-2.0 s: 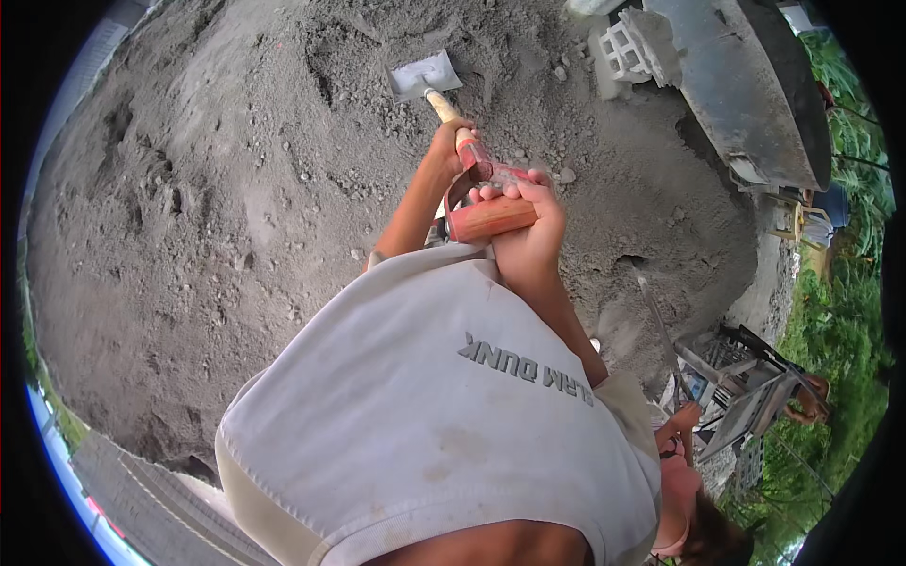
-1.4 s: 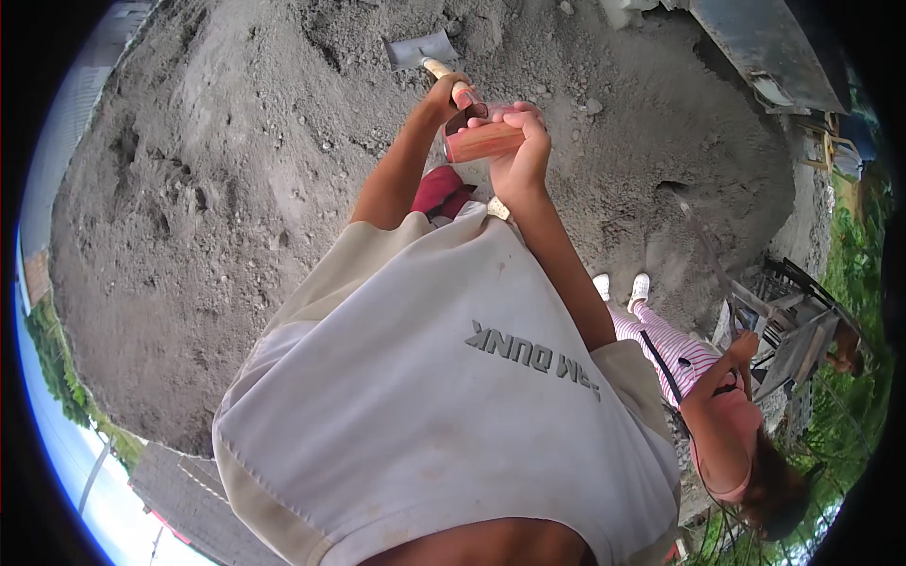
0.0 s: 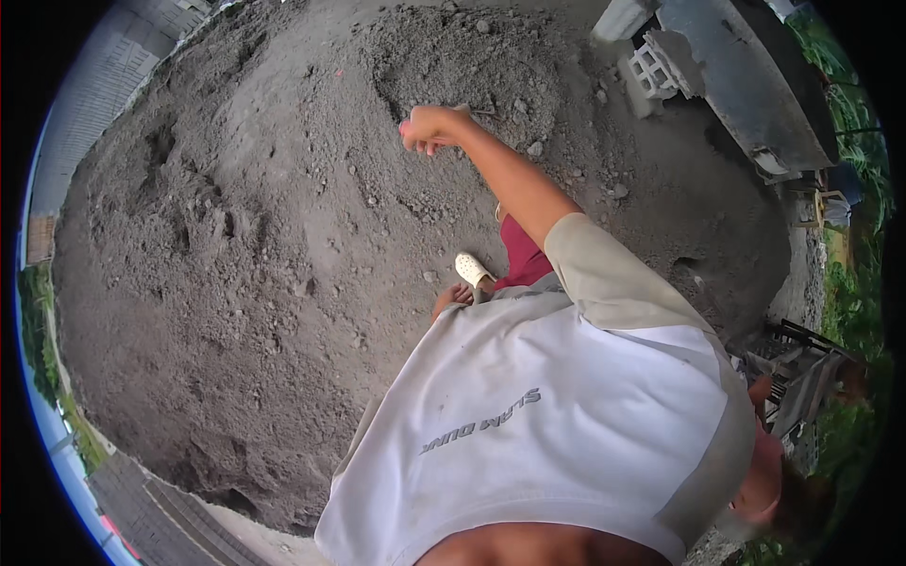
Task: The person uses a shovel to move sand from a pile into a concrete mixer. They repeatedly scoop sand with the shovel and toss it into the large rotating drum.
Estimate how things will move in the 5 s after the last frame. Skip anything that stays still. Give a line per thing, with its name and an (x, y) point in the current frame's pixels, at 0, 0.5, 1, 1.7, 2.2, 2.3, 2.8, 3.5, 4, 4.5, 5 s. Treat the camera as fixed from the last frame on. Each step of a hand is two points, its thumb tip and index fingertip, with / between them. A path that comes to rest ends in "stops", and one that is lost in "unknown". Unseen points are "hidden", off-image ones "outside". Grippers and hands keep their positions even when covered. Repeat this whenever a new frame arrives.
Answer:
shovel with wooden shaft and red D-handle: (412, 127) (510, 209) (545, 208) (545, 199) (561, 232) (565, 227) (585, 223) (606, 192) (626, 200) (725, 49) (716, 67)
left hand: (452, 279)/(456, 279) (416, 295)/(424, 288) (560, 217)/(557, 231) (528, 184)/(524, 186) (525, 207)/(525, 211) (525, 205)/(523, 208) (518, 217)/(522, 222) (565, 224)/(563, 227) (580, 174)/(582, 180) (717, 25)/(712, 25) (720, 64)/(711, 59)
right hand: (427, 148)/(437, 146) (509, 281)/(510, 268) (570, 292)/(587, 264) (619, 294)/(623, 300) (682, 320)/(678, 327) (694, 301)/(690, 308) (718, 210)/(716, 218) (690, 118)/(692, 124) (720, 268)/(718, 272) (738, 167)/(729, 163) (718, 160)/(712, 158)

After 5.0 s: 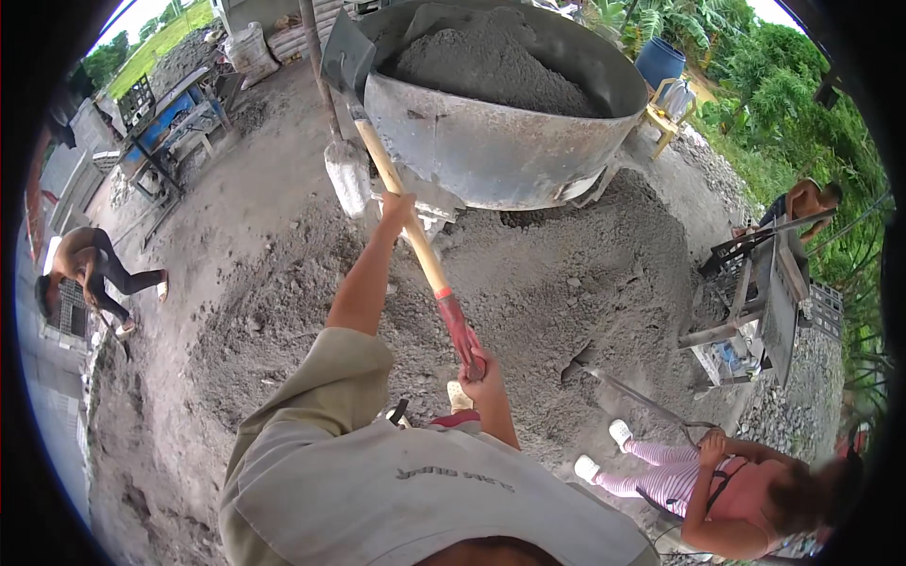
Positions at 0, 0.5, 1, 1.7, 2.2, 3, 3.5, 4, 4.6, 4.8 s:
shovel with wooden shaft and red D-handle: (408, 222) (371, 387) (364, 441) (365, 549) outside outside (300, 565) outside (283, 553) (316, 549)
left hand: (417, 198)/(406, 199) (406, 380)/(410, 386) (395, 418)/(399, 419) (362, 509)/(365, 509) outside outside outside outside (297, 562)/(296, 557) outside/(338, 562)
right hand: (482, 351)/(475, 352) (501, 456)/(505, 453) (490, 486)/(494, 480) outside outside outside outside outside outside/(317, 565) outside

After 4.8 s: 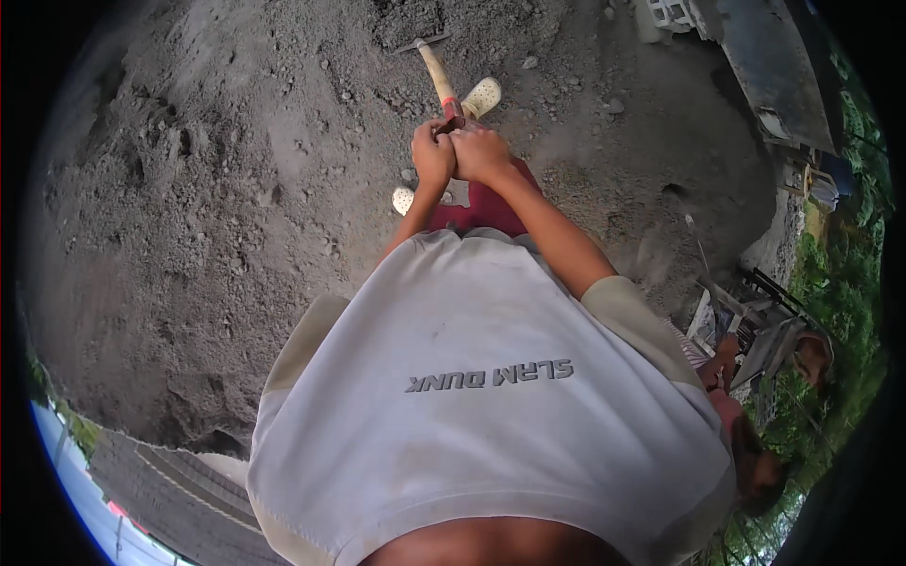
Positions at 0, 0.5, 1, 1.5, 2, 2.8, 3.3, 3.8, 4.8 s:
shovel with wooden shaft and red D-handle: (440, 81) (492, 94) (479, 68) (458, 93) (466, 150) (610, 166) (621, 147) (635, 141) (775, 66)
left hand: (438, 133)/(440, 122) (501, 124)/(504, 138) (485, 89)/(492, 104) (446, 69)/(444, 72) (447, 111)/(446, 115) (506, 148)/(512, 154) (530, 145)/(538, 149) (562, 97)/(565, 105) (781, 41)/(773, 28)
right hand: (452, 156)/(460, 150) (512, 156)/(513, 145) (548, 143)/(563, 145) (536, 207)/(539, 210) (576, 277)/(577, 279) (735, 170)/(734, 174) (743, 121)/(744, 127) (721, 210)/(720, 215) (745, 168)/(740, 164)

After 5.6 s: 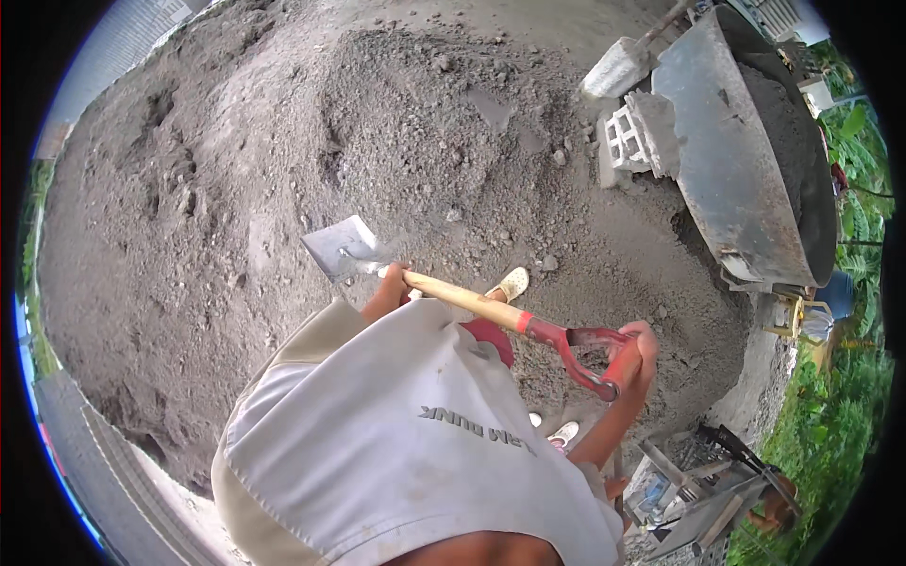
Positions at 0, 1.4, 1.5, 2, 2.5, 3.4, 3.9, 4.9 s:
shovel with wooden shaft and red D-handle: (450, 293) (259, 283) (245, 265) (247, 160) (287, 245) (243, 190) (288, 258) (323, 317)
left hand: (409, 266)/(413, 273) (244, 300)/(249, 294) (232, 284)/(236, 280) (236, 149)/(235, 151) (269, 273)/(271, 276) (236, 167)/(239, 171) (290, 279)/(293, 276) (295, 351)/(296, 349)
right hand: (642, 342)/(622, 336) (264, 321)/(272, 316) (244, 315)/(253, 308) (244, 172)/(246, 151) (281, 299)/(290, 295) (252, 206)/(259, 200) (289, 309)/(302, 304) (304, 383)/(307, 375)

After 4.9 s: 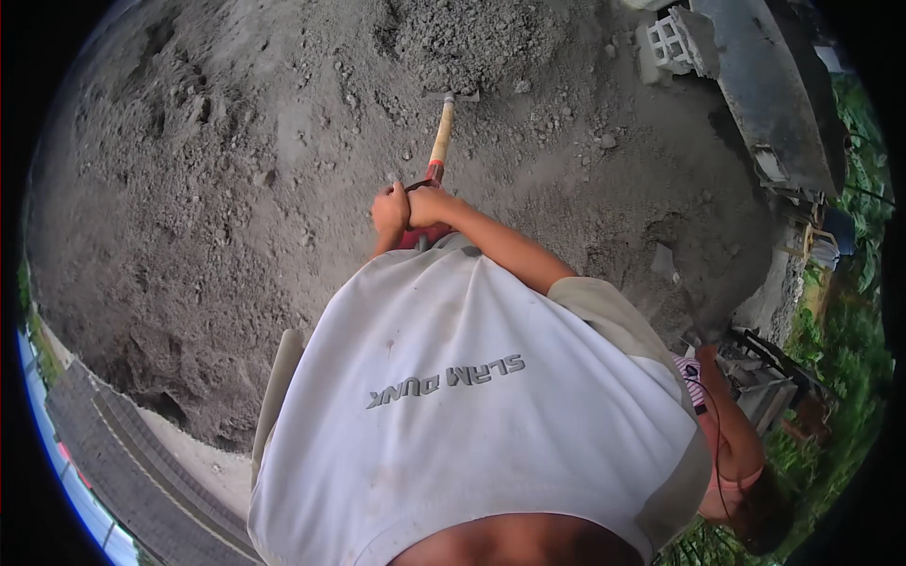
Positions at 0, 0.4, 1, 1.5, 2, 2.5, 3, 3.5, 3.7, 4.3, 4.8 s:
shovel with wooden shaft and red D-handle: (442, 139) (422, 126) (437, 137) (469, 132) (474, 159) (461, 182) (459, 235) (535, 191) (569, 180) (609, 165) (625, 144)
left hand: (398, 186)/(393, 190) (391, 167)/(388, 155) (419, 185)/(422, 179) (461, 187)/(456, 180) (485, 178)/(484, 198) (467, 148)/(464, 148) (452, 191)/(450, 193) (478, 154)/(482, 161) (496, 157)/(499, 161) (533, 156)/(536, 159) (592, 99)/(593, 106)
right hand: (413, 222)/(413, 215) (408, 204)/(410, 201) (416, 216)/(427, 206) (466, 187)/(442, 191) (501, 268)/(498, 276) (487, 302)/(486, 306) (524, 368)/(524, 370) (662, 259)/(658, 268) (702, 206)/(700, 217) (727, 181)/(726, 192) (692, 266)/(685, 270)

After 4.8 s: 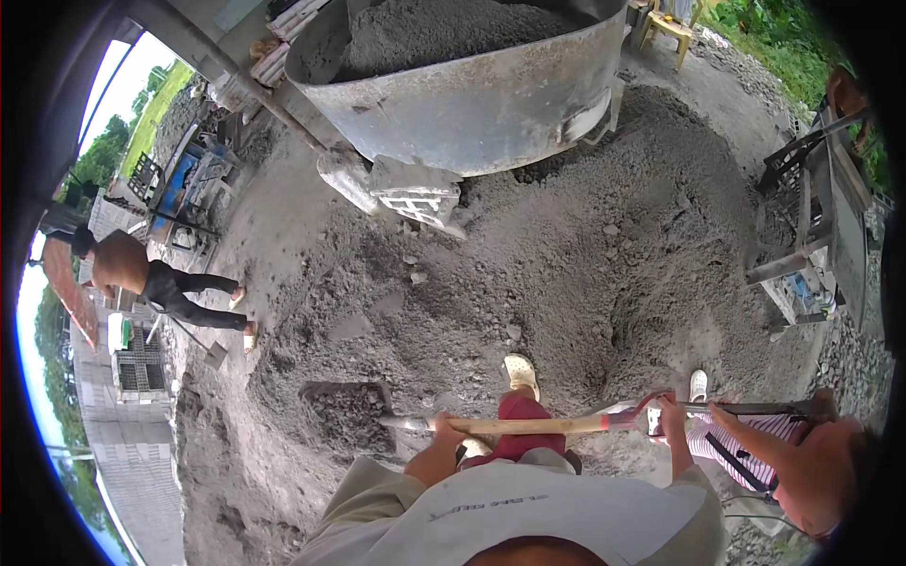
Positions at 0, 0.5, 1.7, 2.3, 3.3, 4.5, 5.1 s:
shovel with wooden shaft and red D-handle: (495, 426) (443, 185) (397, 442) (411, 533) outside (321, 561) (282, 512)
left hand: (447, 409)/(455, 410) (435, 142)/(410, 138) (410, 432)/(405, 429) (405, 477)/(408, 479) outside outside/(315, 563) (294, 534)/(290, 533)
right hand: (657, 398)/(656, 405) (547, 382)/(536, 389) (443, 401)/(438, 384) outside outside outside/(331, 564) (323, 542)/(313, 537)

